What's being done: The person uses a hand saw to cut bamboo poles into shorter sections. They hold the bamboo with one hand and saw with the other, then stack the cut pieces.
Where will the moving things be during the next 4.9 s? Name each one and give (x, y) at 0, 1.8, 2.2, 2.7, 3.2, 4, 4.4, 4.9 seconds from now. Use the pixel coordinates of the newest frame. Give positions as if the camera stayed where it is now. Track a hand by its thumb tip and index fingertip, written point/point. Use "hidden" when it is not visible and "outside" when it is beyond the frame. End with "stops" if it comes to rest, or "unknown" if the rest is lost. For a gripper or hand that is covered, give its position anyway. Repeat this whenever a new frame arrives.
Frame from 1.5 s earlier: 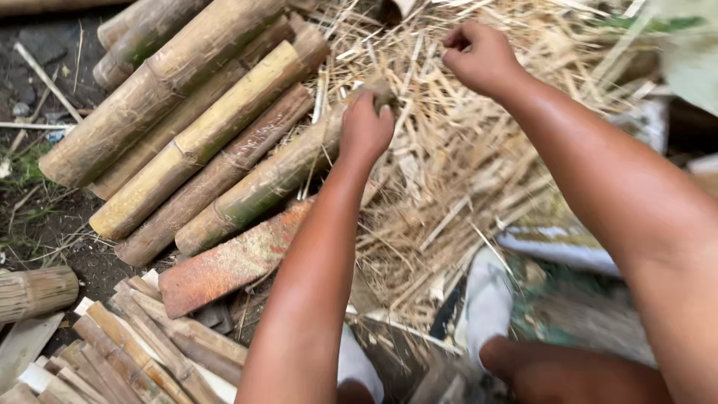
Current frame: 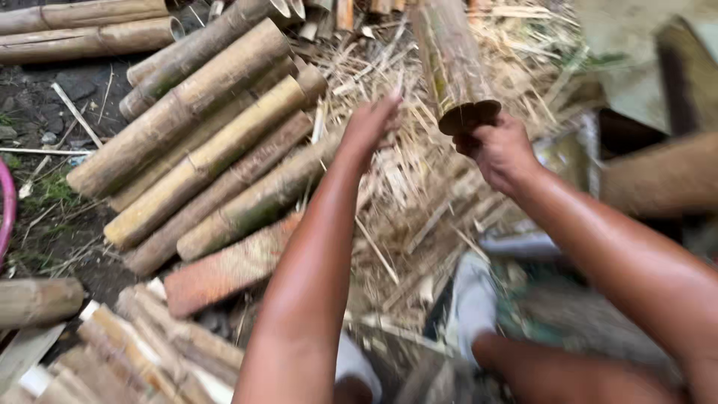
reddish-orange wooden plank: (233, 269) (233, 269) (233, 269) (233, 269) (233, 269) (233, 269) (221, 317) (263, 312)
right hand: (470, 122)/(464, 106) (698, 309)/(710, 296) unknown

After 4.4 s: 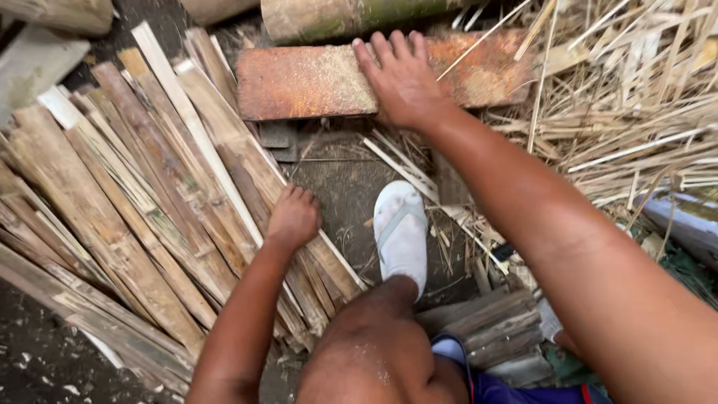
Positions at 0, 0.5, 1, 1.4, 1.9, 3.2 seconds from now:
reddish-orange wooden plank: (384, 76) (420, 104) (422, 107) (445, 98) (420, 98) (613, 286)
rough weathered bamboo pole: (451, 177) (458, 156) (464, 139) (523, 158) (715, 355) outside
left hand: (317, 214)/(313, 206) (366, 189)/(363, 176) (412, 147)/(404, 67) (416, 146)/(418, 57) (412, 129)/(414, 44) (628, 270)/(692, 176)
right hand: (396, 90)/(357, 37) (414, 193)/(423, 128) (434, 186)/(484, 163) (510, 238)/(561, 183) outside/(716, 355) (531, 199)/(572, 210)

